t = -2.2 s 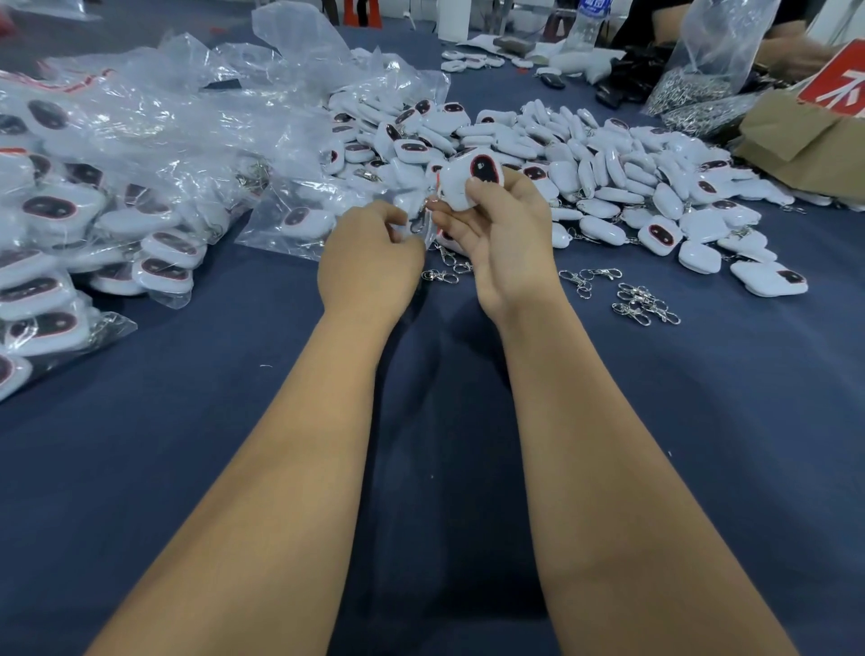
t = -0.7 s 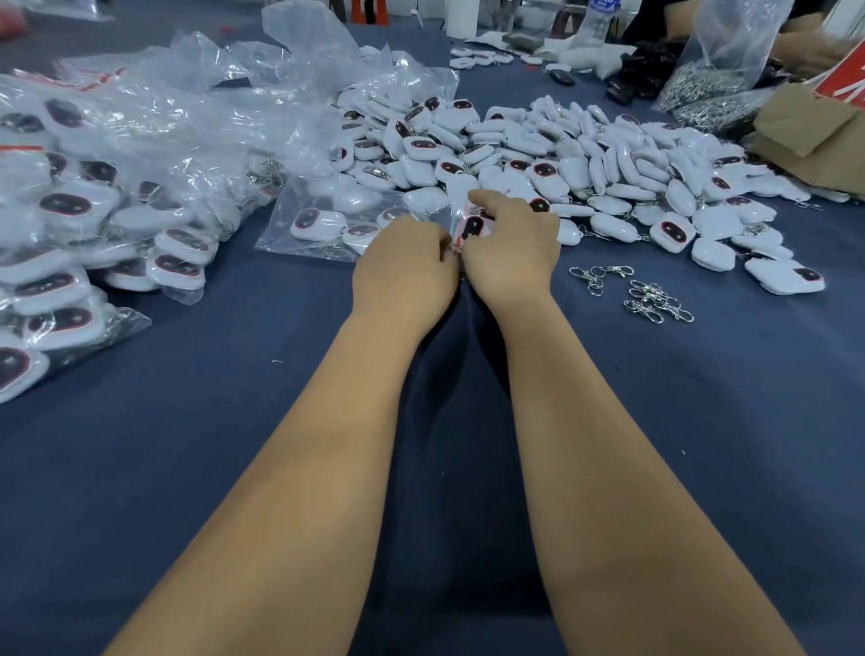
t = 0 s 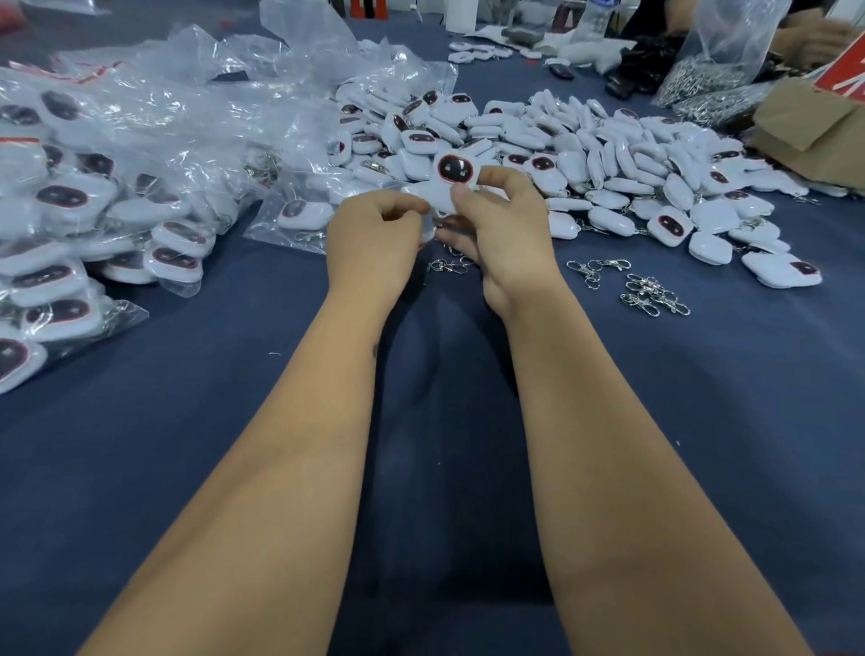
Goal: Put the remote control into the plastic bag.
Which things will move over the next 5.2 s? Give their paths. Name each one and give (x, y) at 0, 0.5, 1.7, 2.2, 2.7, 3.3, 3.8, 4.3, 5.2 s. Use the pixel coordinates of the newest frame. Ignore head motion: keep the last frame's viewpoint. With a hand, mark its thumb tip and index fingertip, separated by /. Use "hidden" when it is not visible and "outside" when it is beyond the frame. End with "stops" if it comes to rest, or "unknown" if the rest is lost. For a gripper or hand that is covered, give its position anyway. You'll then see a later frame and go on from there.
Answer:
white keychain remote: (453, 180) (445, 203) (440, 208) (438, 210) (439, 207) (463, 175) hidden hidden hidden
left hand: (416, 224)/(441, 210) (411, 221)/(445, 201) (432, 198)/(444, 190) (430, 197)/(436, 194) (426, 196)/(442, 198) (410, 216)/(423, 212) (391, 191)/(406, 164) (407, 194)/(422, 169) (423, 196)/(429, 175)
right hand: (454, 190)/(466, 179) (441, 224)/(433, 206) (443, 205)/(436, 207) (440, 221)/(432, 215) (434, 214)/(430, 214) (455, 193)/(465, 177) (416, 209)/(440, 196) (423, 226)/(396, 223) (475, 222)/(459, 187)

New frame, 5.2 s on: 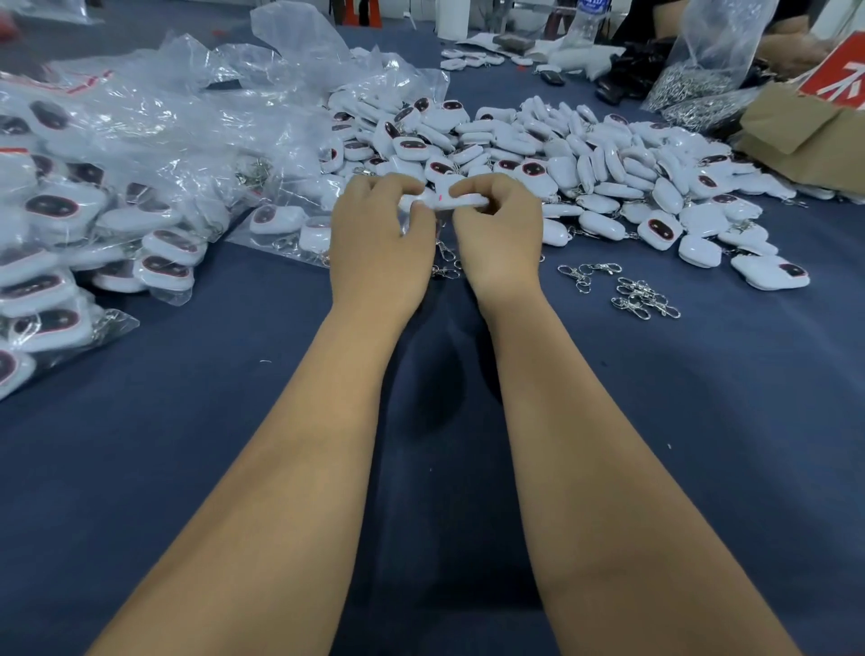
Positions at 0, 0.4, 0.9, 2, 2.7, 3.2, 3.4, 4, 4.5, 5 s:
clear zip bag with red seal: (311, 227) (311, 227) (311, 227) (311, 227) (311, 227) (311, 227) (308, 224) (305, 224) (294, 223) (321, 224)
white keychain remote: (443, 202) (427, 208) (431, 218) (431, 217) (427, 215) (435, 208) (467, 189) (452, 177) hidden hidden
left hand: (414, 202)/(420, 181) (421, 224)/(430, 191) (427, 243)/(429, 206) (423, 223)/(435, 202) (418, 212)/(435, 202) (417, 205)/(446, 197) (383, 204)/(406, 189) (386, 223)/(396, 231) (379, 180)/(386, 171) (418, 239)/(437, 235)
right hand: (466, 227)/(449, 192) (453, 221)/(439, 162) (457, 219)/(429, 196) (439, 225)/(429, 201) (439, 227)/(423, 198) (437, 206)/(434, 188) (479, 191)/(483, 179) (465, 193)/(473, 179) (406, 225)/(396, 203) (499, 227)/(495, 186)

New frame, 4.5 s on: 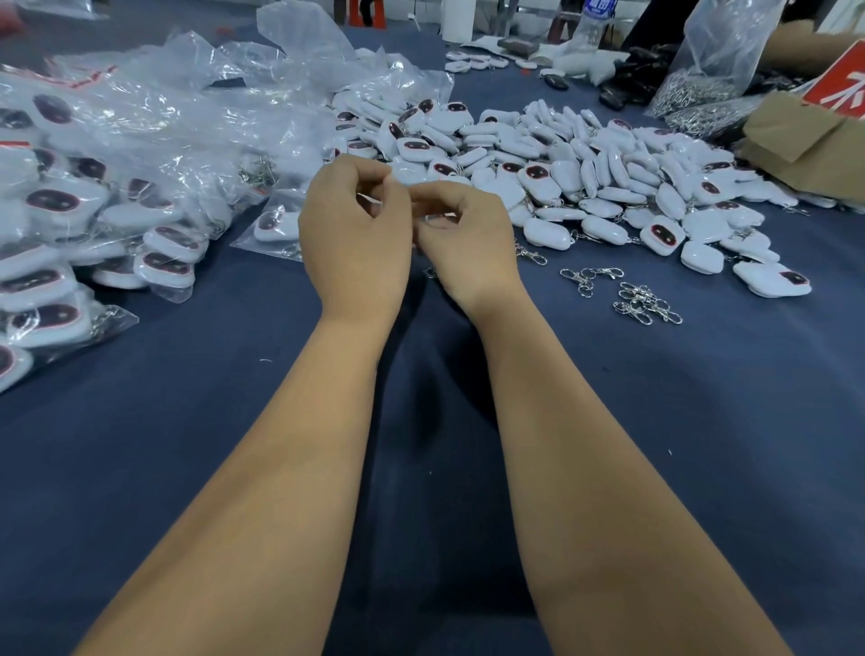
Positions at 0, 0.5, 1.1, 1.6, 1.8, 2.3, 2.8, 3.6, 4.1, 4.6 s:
clear zip bag with red seal: (297, 222) (324, 224) (309, 226) stops
white keychain remote: hidden (481, 226) (465, 199) (424, 196) (431, 196) (433, 210) (435, 213) (435, 213) (432, 214) (455, 194)
left hand: (383, 180)/(391, 171) (421, 240)/(440, 236) (407, 206)/(429, 191) (407, 212)/(431, 200) (416, 200)/(431, 184) (429, 216)/(449, 200) (428, 205)/(449, 200) (429, 214)/(452, 201) (428, 216)/(446, 194) (414, 198)/(433, 164)
right hand: (409, 227)/(399, 204) (502, 230)/(499, 189) (458, 223)/(476, 173) (430, 226)/(431, 181) (428, 226)/(418, 204) (431, 230)/(423, 218) (440, 226)/(430, 220) (437, 211)/(426, 220) (432, 215)/(428, 220) (458, 192)/(442, 193)

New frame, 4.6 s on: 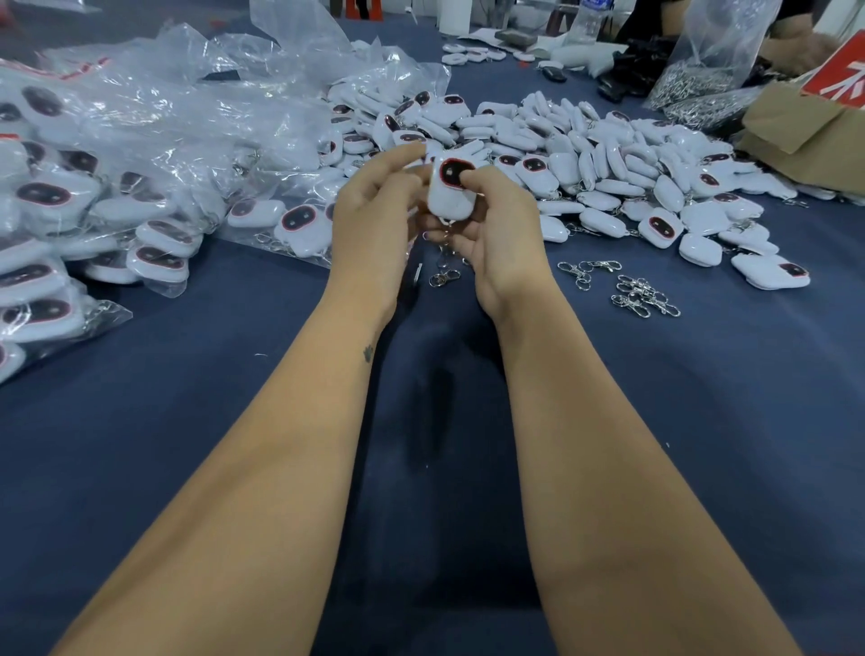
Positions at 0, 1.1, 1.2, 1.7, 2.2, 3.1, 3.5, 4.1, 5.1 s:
clear zip bag with red seal: (305, 219) (286, 216) (287, 217) (303, 221) stops
white keychain remote: (553, 229) (553, 229) (553, 229) (542, 220) (497, 198) (423, 207) stops
left hand: (410, 191)/(428, 155) (373, 172)/(374, 144) (373, 173)/(362, 130) (404, 199)/(400, 141) (420, 206)/(430, 194) (412, 207)/(430, 200) (417, 210)/(428, 207) stops
right hand: (455, 185)/(438, 185) (402, 217)/(403, 213) (396, 232)/(406, 256) (508, 222)/(515, 186) (499, 185)/(476, 192) (424, 227)/(411, 183) (427, 232)/(409, 184) (430, 209)/(412, 180) (427, 204)/(411, 178)

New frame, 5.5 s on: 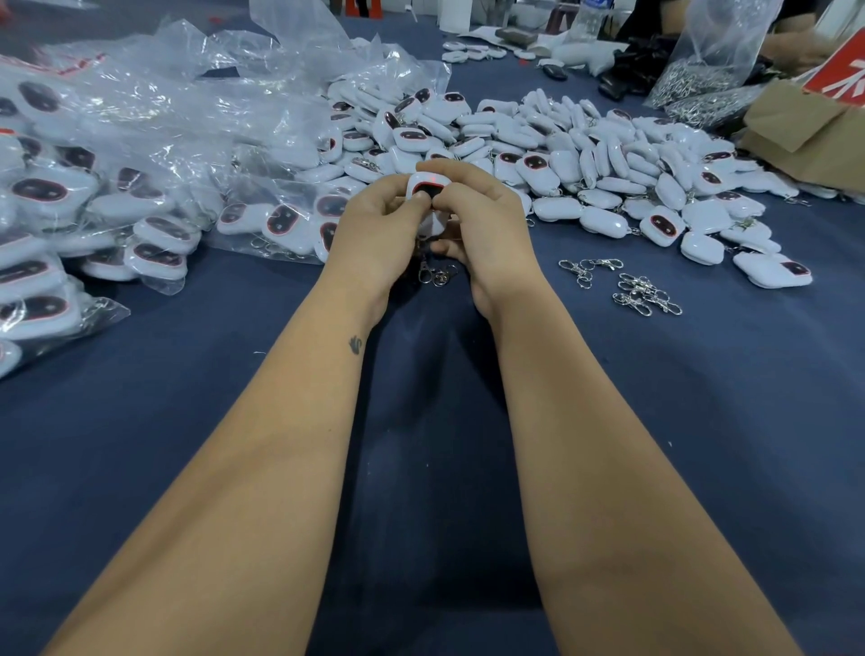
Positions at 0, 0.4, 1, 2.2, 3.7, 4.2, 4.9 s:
white keychain remote: (428, 202) (457, 187) (452, 176) hidden hidden hidden hidden
left hand: (422, 198)/(442, 187) (385, 184)/(404, 160) (389, 229)/(392, 208) (408, 212)/(423, 198) (403, 201)/(428, 169) (411, 208)/(435, 174) (409, 207)/(436, 171)
right hand: (434, 207)/(415, 174) (464, 187)/(458, 171) (446, 188)/(457, 166) (456, 222)/(427, 188) (415, 221)/(410, 201) (430, 224)/(415, 204) (426, 203)/(424, 202)

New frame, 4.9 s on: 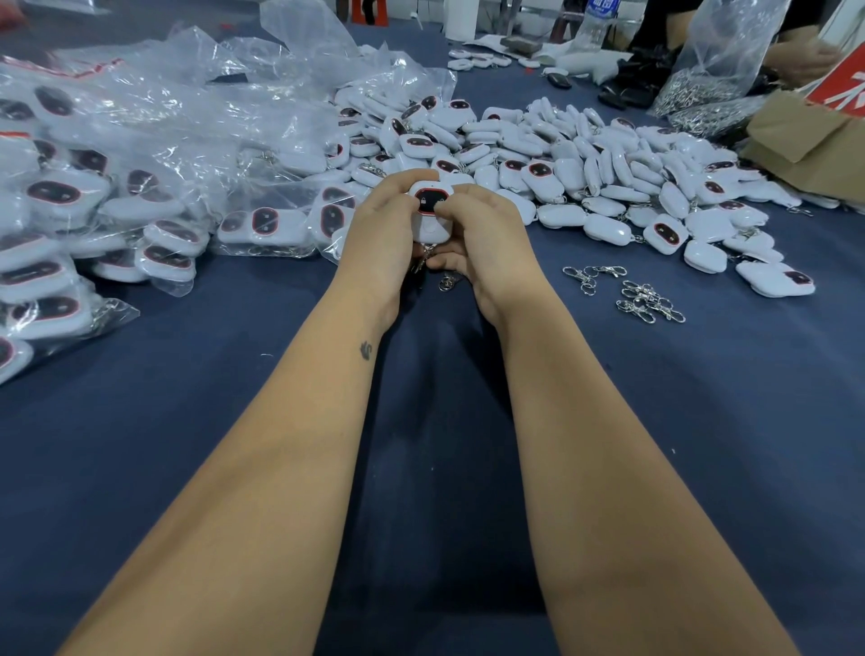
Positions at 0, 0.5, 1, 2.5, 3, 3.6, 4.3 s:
clear zip bag with red seal: (297, 222) (297, 222) (297, 222) (296, 224) (288, 220) (339, 185) (307, 225)
white keychain remote: (431, 212) (430, 214) (430, 212) (451, 183) (406, 203) (362, 186) hidden
left hand: (415, 213)/(442, 178) (412, 215)/(441, 180) (415, 210)/(440, 179) (381, 221)/(375, 195) (372, 173)/(383, 164) (316, 137)/(329, 134) (335, 236)/(366, 200)
right hand: (432, 209)/(430, 208) (425, 203)/(421, 201) (430, 206)/(422, 201) (444, 191)/(449, 183) (406, 204)/(402, 221) (409, 189)/(434, 163) (538, 210)/(556, 172)

